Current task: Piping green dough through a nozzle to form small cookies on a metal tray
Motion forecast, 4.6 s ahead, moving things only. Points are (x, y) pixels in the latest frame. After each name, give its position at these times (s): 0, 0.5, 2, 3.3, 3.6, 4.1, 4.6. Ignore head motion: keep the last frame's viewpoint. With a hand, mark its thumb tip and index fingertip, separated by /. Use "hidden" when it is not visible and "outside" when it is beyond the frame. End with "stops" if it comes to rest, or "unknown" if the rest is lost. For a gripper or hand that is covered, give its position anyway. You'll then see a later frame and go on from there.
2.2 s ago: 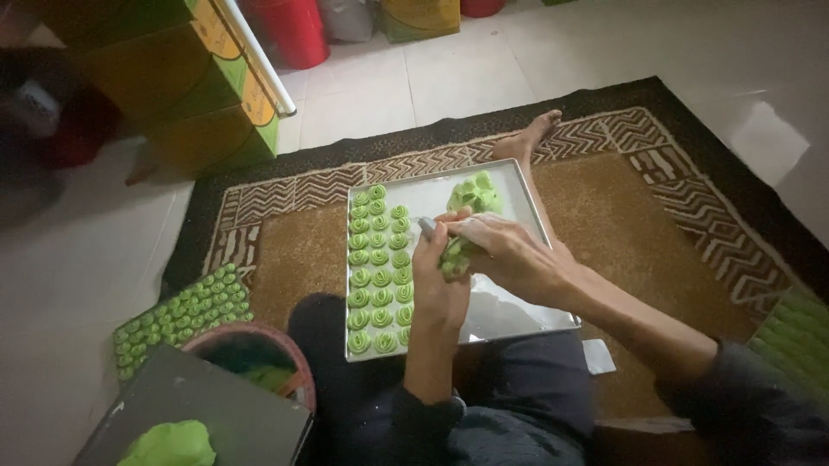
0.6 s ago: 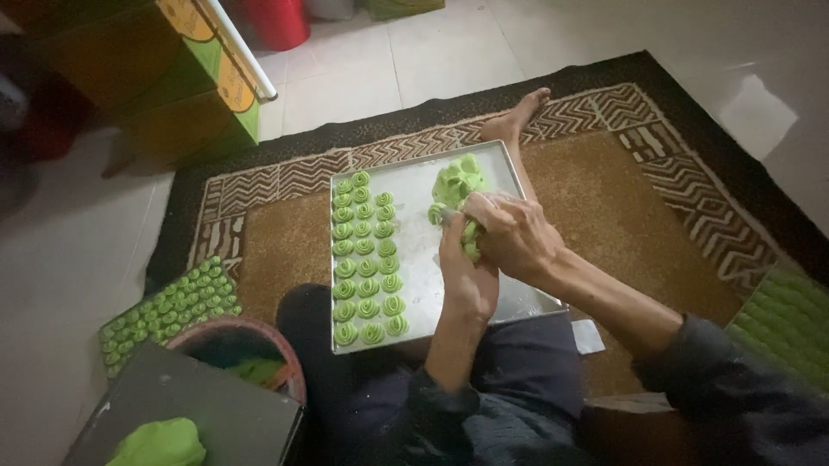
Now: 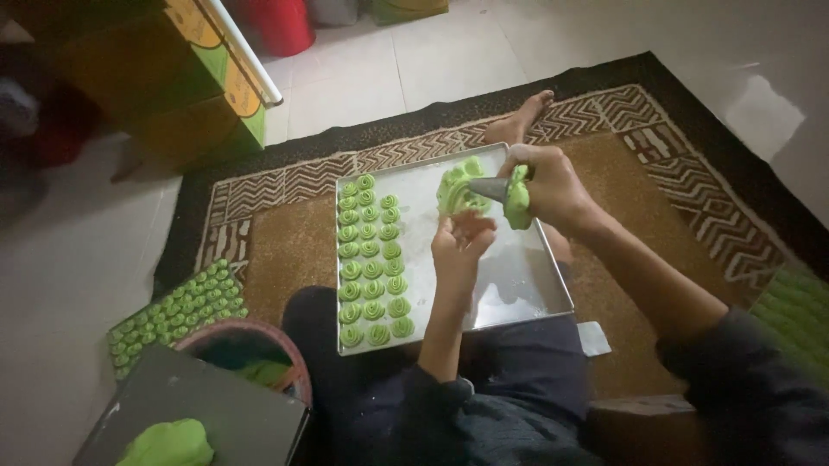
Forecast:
metal piping nozzle with green dough: (497, 192) (510, 201) (485, 248) (503, 224) (502, 226) (506, 201) (484, 194)
green swirl cookie: (456, 197) (473, 211) (452, 223) (385, 183) (386, 179) (383, 179) (379, 180)
left hand: (497, 236)/(474, 212) (460, 209)/(466, 193) (439, 213)/(441, 206) (381, 175)/(389, 172) (371, 177)/(386, 174) (407, 119)/(409, 90) (459, 196)/(460, 161)
right hand: (506, 189)/(494, 181) (521, 202)/(510, 196) (505, 232)/(448, 213) (517, 221)/(466, 184) (511, 222)/(469, 187) (510, 206)/(484, 176) (497, 191)/(492, 178)

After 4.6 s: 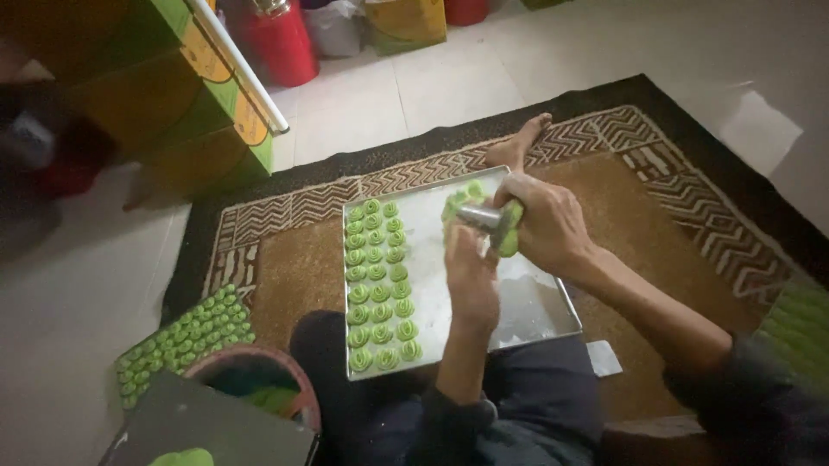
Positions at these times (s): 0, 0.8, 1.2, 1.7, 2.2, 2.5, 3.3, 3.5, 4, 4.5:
metal piping nozzle with green dough: (487, 220) (453, 236) (440, 239) (456, 227) (423, 233) (407, 233) (421, 232) stops
left hand: (464, 224)/(464, 190) (461, 220)/(465, 222) (431, 220)/(438, 213) (505, 248)/(451, 205) (438, 223)/(415, 211) (419, 225)/(401, 210) (392, 237)/(421, 208) (407, 230)/(428, 212) stops
right hand: (500, 217)/(495, 206) (484, 250)/(465, 229) (466, 264)/(444, 226) (495, 245)/(487, 197) (477, 263)/(440, 204) (453, 258)/(431, 213) (460, 239)/(446, 230) (458, 240)/(449, 240) (458, 240)/(455, 247) (457, 238)/(456, 244)

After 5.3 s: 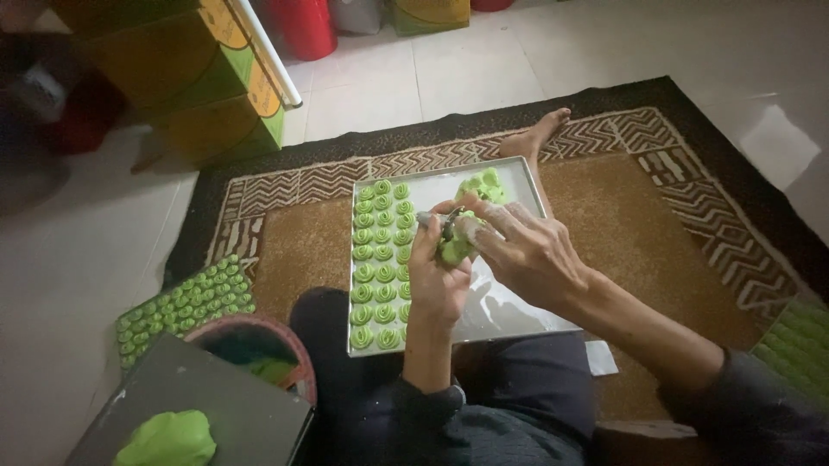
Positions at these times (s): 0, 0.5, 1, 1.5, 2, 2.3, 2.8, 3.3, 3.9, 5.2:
right hand: (481, 228)/(470, 226) (474, 225)/(470, 218) (475, 228)/(470, 219) (486, 240)/(464, 220) (469, 237)/(440, 216) (473, 243)/(462, 244) (471, 245)/(464, 250) (474, 246)/(466, 245) (493, 240)/(459, 191) (474, 238)/(461, 212)

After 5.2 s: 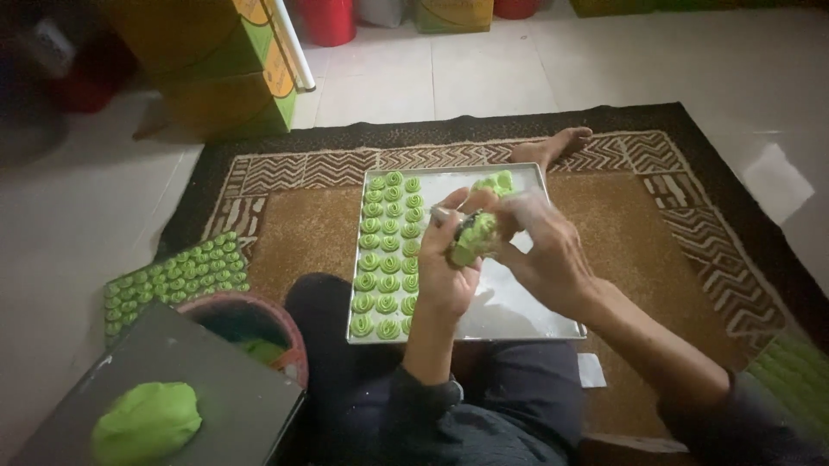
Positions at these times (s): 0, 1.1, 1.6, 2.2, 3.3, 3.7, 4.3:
metal piping nozzle with green dough: (459, 225) (457, 229) (457, 225) (479, 220) (494, 226) (522, 209) (547, 220)
green swirl cookie: hidden hidden hidden hidden (472, 219) (487, 205) (510, 228)
left hand: (448, 210)/(459, 193) (446, 210)/(452, 205) (457, 209)/(462, 193) (484, 213)/(492, 201) (500, 223)/(509, 214) (511, 224)/(532, 210) (504, 215)/(510, 208)
right hand: (493, 236)/(485, 208) (498, 243)/(481, 207) (484, 243)/(476, 195) (497, 231)/(486, 219) (502, 221)/(507, 226) (516, 205)/(527, 193) (563, 217)/(542, 204)

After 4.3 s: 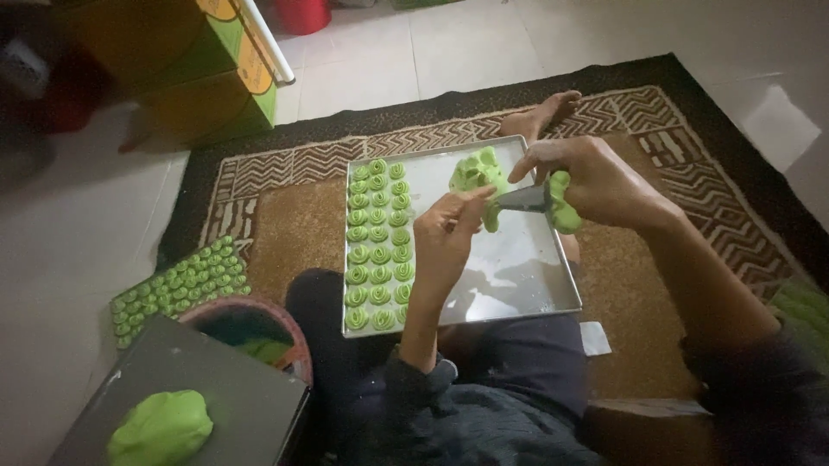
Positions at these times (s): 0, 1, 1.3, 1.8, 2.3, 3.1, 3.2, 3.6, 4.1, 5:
metal piping nozzle with green dough: (530, 199) (497, 244) (492, 258) (496, 251) (493, 253) (505, 186) (497, 190) (465, 212) (439, 213) (436, 216)
green swirl cookie: (490, 214) (454, 208) (456, 224) (433, 308) (430, 318) (421, 323) stops
left hand: (483, 200)/(490, 192) (436, 201)/(444, 200) (442, 213)/(439, 203) (432, 305)/(438, 300) (428, 312)/(437, 306) (475, 180)/(475, 160) (495, 179)/(501, 169) (473, 199)/(482, 199) (427, 194)/(443, 188) (451, 206)/(439, 192)
right hand: (545, 195)/(523, 184) (534, 226)/(461, 196) (533, 239)/(455, 205) (533, 239)/(461, 200) (523, 243)/(460, 204) (513, 185)/(503, 168) (513, 181)/(514, 168) (500, 220)/(490, 201) (469, 231)/(439, 183) (470, 245)/(432, 186)

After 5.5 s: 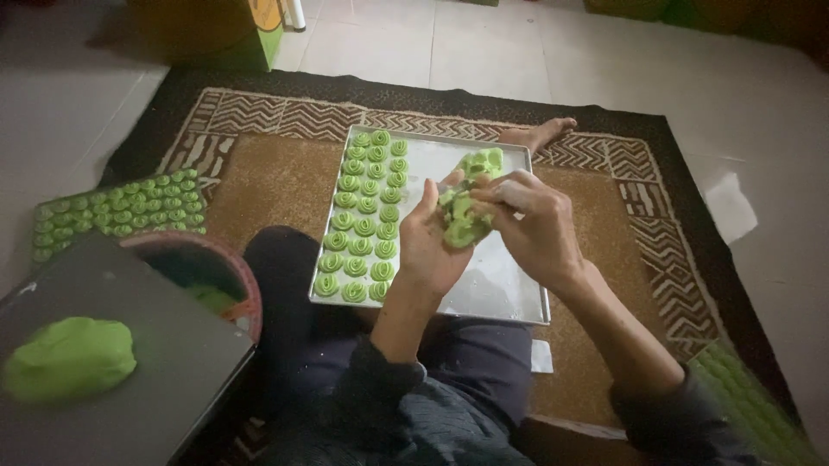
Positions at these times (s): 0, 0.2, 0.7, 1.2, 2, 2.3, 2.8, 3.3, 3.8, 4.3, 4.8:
metal piping nozzle with green dough: (455, 207) (441, 204) (434, 193) (442, 191) (445, 198) (446, 196) (460, 201) (472, 204) (474, 206) (535, 182) (519, 212)
piped green dough strip: hidden hidden hidden hidden hidden hidden (446, 185) (449, 189) (450, 200) (491, 178) (478, 220)
left hand: (425, 181)/(457, 168) (421, 180)/(436, 173) (444, 183)/(442, 176) (462, 193)/(453, 170) (446, 185)/(460, 176) (452, 188)/(462, 181) (471, 193)/(484, 186) (480, 199)/(493, 194) (484, 200)/(496, 197) (481, 207)/(504, 209) (480, 204)/(485, 202)
right hand: (487, 206)/(475, 195) (453, 236)/(447, 188) (476, 213)/(462, 199) (479, 218)/(483, 162) (484, 238)/(459, 191) (476, 222)/(464, 191) (480, 207)/(473, 199) (484, 207)/(487, 207) (483, 203)/(492, 209) (538, 178)/(538, 172) (521, 212)/(517, 204)

